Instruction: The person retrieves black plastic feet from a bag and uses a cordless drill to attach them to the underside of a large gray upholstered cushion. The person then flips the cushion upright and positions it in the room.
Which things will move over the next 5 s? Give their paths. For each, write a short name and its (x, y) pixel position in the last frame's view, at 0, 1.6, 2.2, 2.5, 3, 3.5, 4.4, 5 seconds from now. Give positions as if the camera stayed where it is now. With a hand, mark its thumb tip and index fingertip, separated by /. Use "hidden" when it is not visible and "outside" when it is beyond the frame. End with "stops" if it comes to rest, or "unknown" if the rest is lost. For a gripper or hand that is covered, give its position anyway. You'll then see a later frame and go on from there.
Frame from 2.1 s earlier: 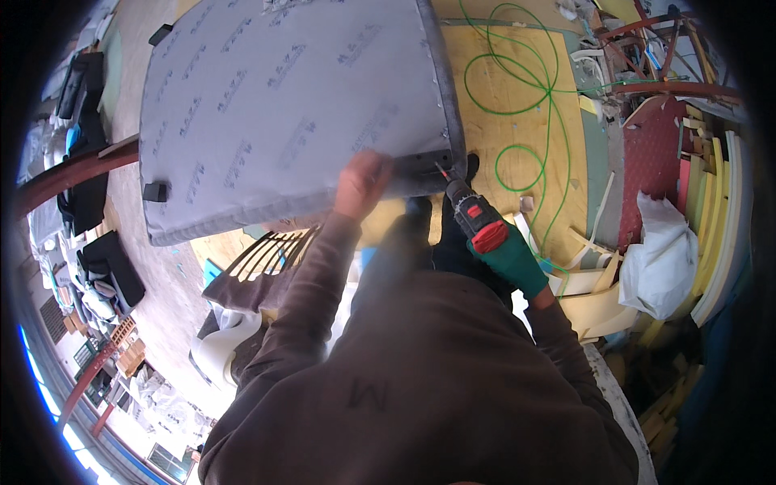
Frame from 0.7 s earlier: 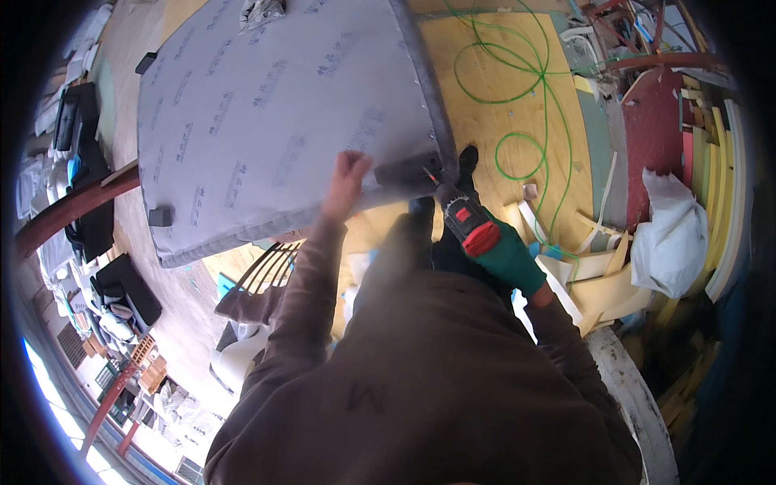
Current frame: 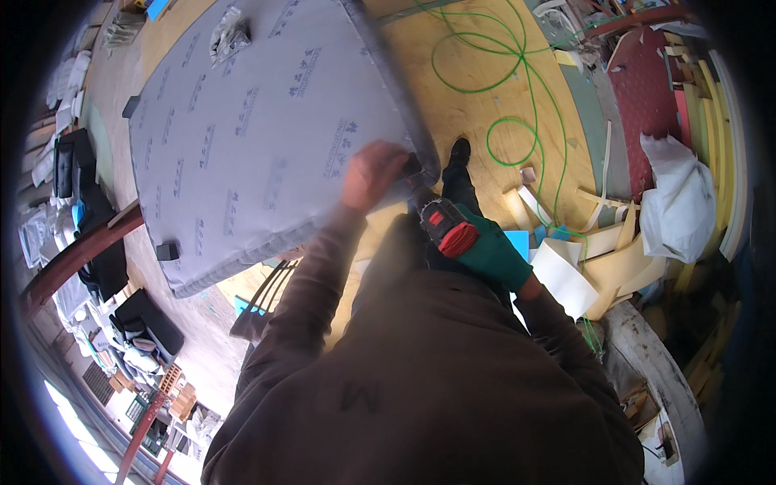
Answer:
red and black cordless drill: (445, 226) (477, 188) (446, 154) (451, 163) (452, 169) (451, 173) (418, 175) (404, 180)
black plastic foot: (405, 167) (400, 169) (404, 170) (405, 170) (406, 171) (404, 171) (382, 179) (378, 185)
left hand: (401, 160)/(401, 154) (394, 178)/(396, 163) (398, 178)/(402, 163) (402, 184)/(410, 164) (404, 189)/(412, 166) (403, 182)/(409, 162) (392, 186)/(383, 165) (393, 192)/(385, 170)
right hand: (442, 242)/(439, 215) (471, 223)/(469, 207) (456, 186)/(458, 176) (458, 190)/(462, 180) (459, 191)/(463, 180) (462, 193)/(457, 174) (423, 202)/(428, 185) (411, 202)/(413, 179)

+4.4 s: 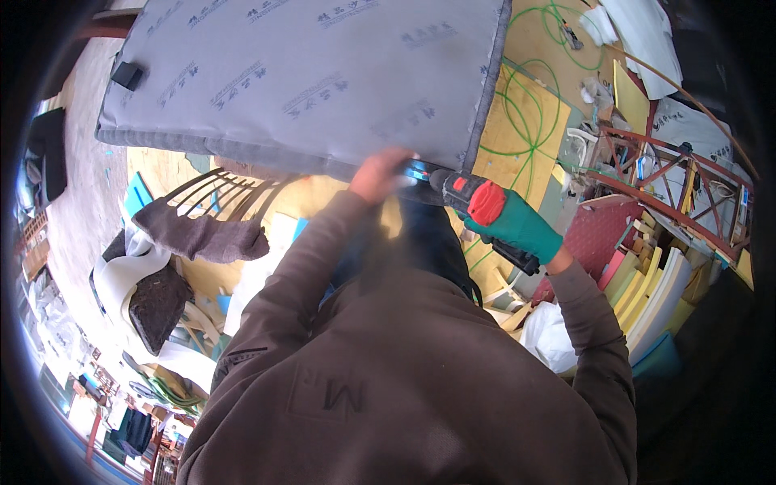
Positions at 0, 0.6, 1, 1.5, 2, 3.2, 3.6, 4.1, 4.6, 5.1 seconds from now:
red and black cordless drill: (472, 198) (451, 191) (451, 199) (442, 193) (523, 141) (521, 214) (513, 209) (511, 207) (517, 208) (510, 145)
clear plastic bag of screws: outside outside outside outside outside outside outside outside outside (98, 219)
left hand: (409, 180)/(414, 157) (407, 185)/(417, 163) (407, 186)/(418, 165) (410, 182)/(418, 166) (412, 184)/(412, 160) outside outside outside outside (85, 227)/(90, 225)
right hand: (464, 221)/(467, 209) (451, 214)/(455, 194) (451, 216)/(450, 186) (454, 209)/(444, 179) (520, 168)/(510, 153) (497, 218)/(502, 214) (485, 215)/(491, 208) (481, 212)/(489, 203) (491, 211)/(499, 200) (487, 168)/(488, 159)

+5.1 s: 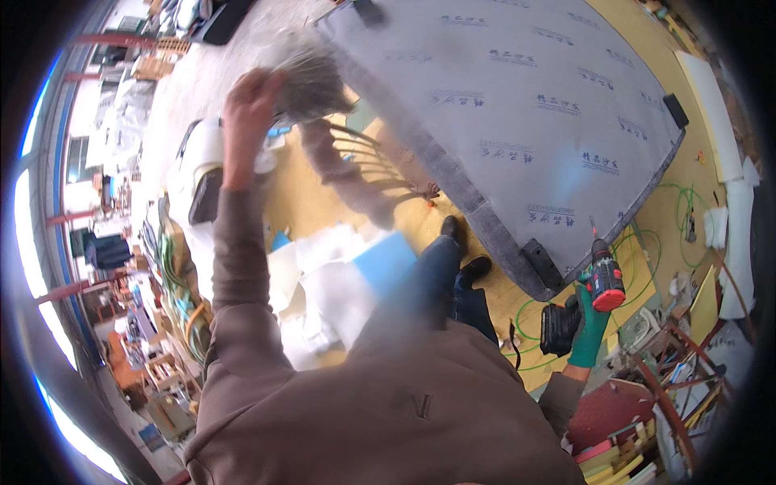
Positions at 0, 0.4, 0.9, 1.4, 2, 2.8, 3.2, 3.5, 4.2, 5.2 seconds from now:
red and black cordless drill: (605, 280) (580, 207) (471, 111) (402, 32) (372, 95) (308, 52) (304, 47) (308, 47) (309, 55) (330, 70)
clear plastic bag of screws: (307, 82) (215, 209) (213, 150) (248, 48) outside outside stops
left hand: (279, 77)/(281, 80) (200, 211)/(201, 222) (214, 156)/(211, 159) (255, 47)/(253, 49) outside outside outside outside outside (352, 30)/(368, 25)
right hand: (580, 287)/(584, 282) (552, 212)/(552, 208) (448, 115)/(462, 115) (380, 38)/(394, 41) (349, 94)/(363, 99) (293, 48)/(307, 52) (291, 43)/(305, 46) (297, 43)/(309, 47) (298, 50)/(312, 54) (317, 63)/(331, 66)

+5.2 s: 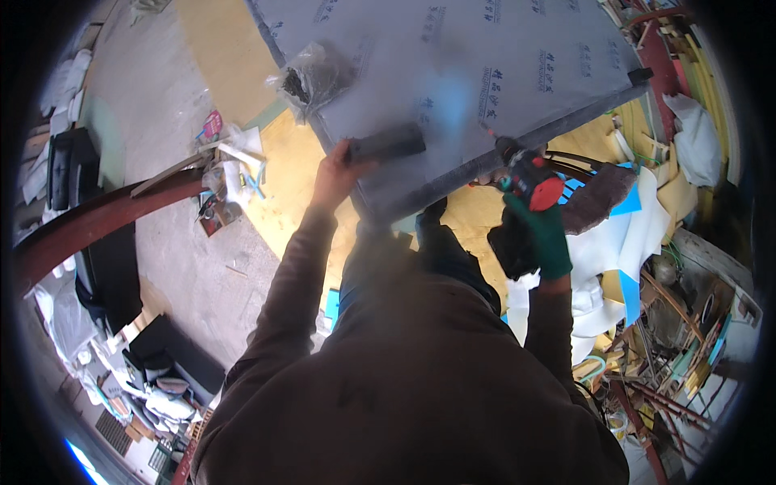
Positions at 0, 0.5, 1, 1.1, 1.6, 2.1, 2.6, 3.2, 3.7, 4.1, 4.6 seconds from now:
red and black cordless drill: (533, 179) (477, 58) (499, 192) (494, 197) (485, 201) (481, 202) (479, 201) (479, 199) (478, 205) (476, 212) (472, 217)
black plastic foot: (386, 144) (389, 183) stops
left hand: (374, 168)/(365, 148) (376, 203)/(362, 184) (384, 207)/(371, 185) (383, 207)/(371, 186) (385, 212)/(369, 187) (381, 208)/(370, 187) (381, 208)/(367, 187) (362, 210)/(352, 192) (338, 203)/(345, 200) (363, 195)/(359, 191) (367, 199)/(366, 192)
right hand: (508, 198)/(507, 183) (466, 101)/(456, 70) (494, 227)/(488, 205) (490, 232)/(485, 210) (479, 234)/(477, 203) (480, 234)/(475, 211) (479, 232)/(471, 210) (479, 231)/(471, 216) (475, 236)/(469, 215) (470, 241)/(465, 218) (462, 252)/(461, 221)

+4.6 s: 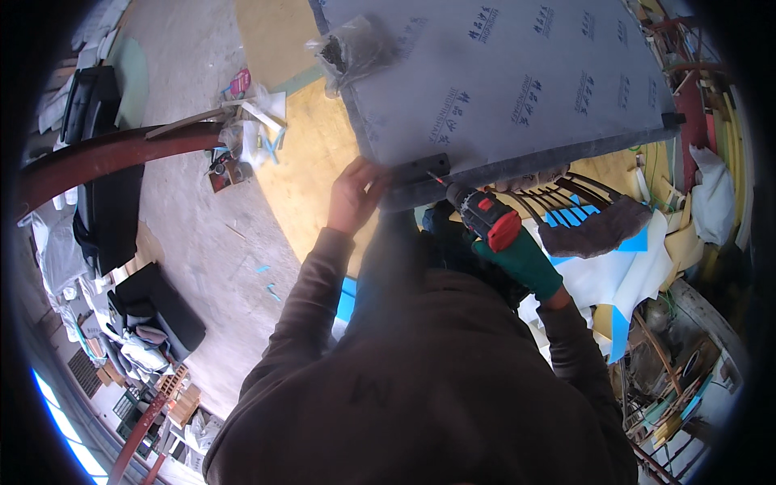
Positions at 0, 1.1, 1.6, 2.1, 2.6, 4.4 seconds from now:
red and black cordless drill: (487, 218) (484, 221) (481, 224) (473, 234) (464, 235) (487, 162)
black plastic foot: (416, 170) (416, 170) (416, 170) (426, 169) stops
left hand: (384, 179)/(385, 172) (383, 182)/(383, 169) (362, 155)/(365, 145) (427, 148)/(433, 146) (434, 170)/(442, 159) (415, 181)/(414, 165)
right hand: (471, 250)/(475, 220) (474, 248)/(477, 227) (467, 254)/(472, 220) (460, 255)/(462, 236) (452, 256)/(458, 233) (490, 194)/(485, 174)

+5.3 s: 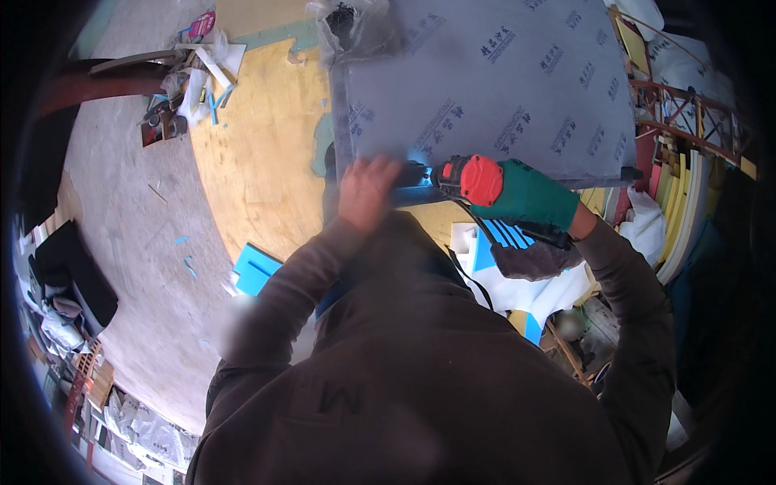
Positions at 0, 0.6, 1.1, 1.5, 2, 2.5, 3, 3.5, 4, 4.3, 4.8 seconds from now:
red and black cordless drill: (470, 181) (494, 177) (447, 191) (424, 188) (415, 188) (407, 180) (548, 225) (499, 279) (474, 286) (366, 246) (208, 140)
clear plastic bag of screws: (358, 27) (358, 27) (358, 27) (358, 27) (358, 27) (358, 27) (358, 27) (368, 31) (342, 18) (216, 98) (154, 125)
black plastic foot: (406, 173) (400, 175) (384, 179) (378, 181) (377, 184) (388, 180) (400, 176) stops
left hand: (385, 181)/(395, 169) (383, 189)/(383, 163) (384, 188)/(378, 160) (379, 191)/(378, 164) (378, 194)/(377, 166) (379, 190)/(380, 170) (381, 169)/(377, 143) (368, 21)/(339, 30) (329, 14)/(326, 21) (210, 83)/(214, 90) (159, 126)/(159, 132)
right hand: (474, 211)/(468, 188) (492, 214)/(474, 179) (448, 221)/(447, 207) (432, 219)/(427, 199) (428, 211)/(423, 199) (425, 213)/(430, 202) (536, 258)/(531, 246) (468, 292)/(470, 279) (423, 296)/(435, 276) (343, 282)/(354, 256) (198, 153)/(215, 132)

